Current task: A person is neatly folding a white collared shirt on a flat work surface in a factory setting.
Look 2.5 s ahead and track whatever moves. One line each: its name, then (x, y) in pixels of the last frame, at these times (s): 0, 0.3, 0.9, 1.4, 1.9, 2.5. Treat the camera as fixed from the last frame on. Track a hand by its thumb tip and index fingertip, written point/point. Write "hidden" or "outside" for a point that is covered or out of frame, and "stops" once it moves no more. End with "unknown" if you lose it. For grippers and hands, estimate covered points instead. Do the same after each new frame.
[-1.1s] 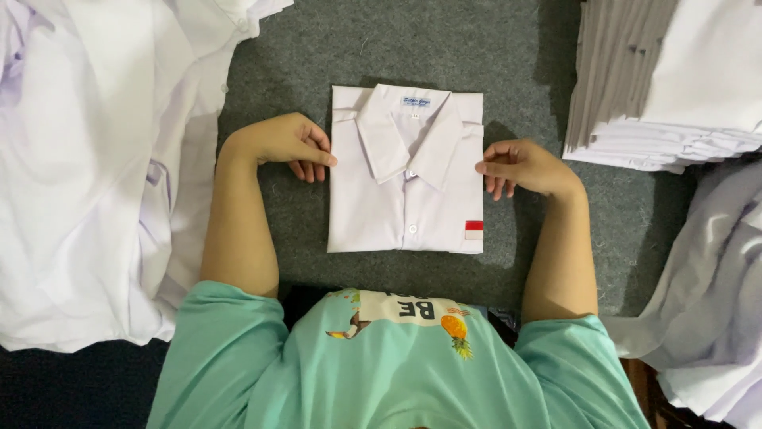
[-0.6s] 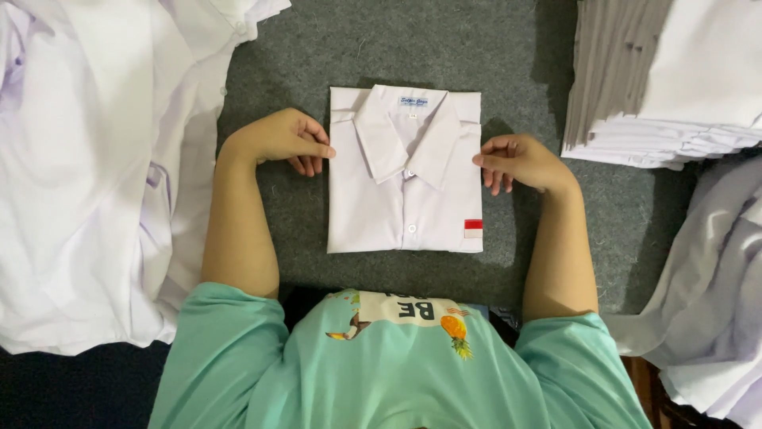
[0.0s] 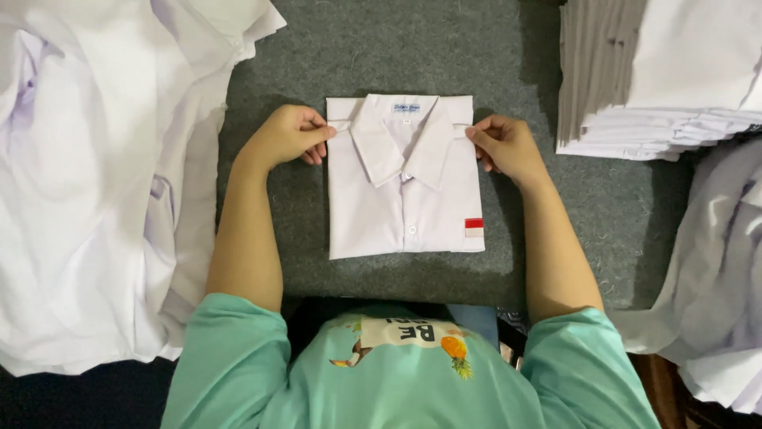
left hand: (332, 133)/(329, 135) (330, 108)/(322, 114) (329, 98)/(321, 92) (328, 101)/(319, 85) (325, 88)/(319, 81) (404, 141)/(394, 96)
right hand: (471, 133)/(471, 135) (473, 119)/(474, 118) (474, 102)/(492, 94) (473, 95)/(488, 86) (493, 80)/(490, 78) (444, 103)/(468, 73)

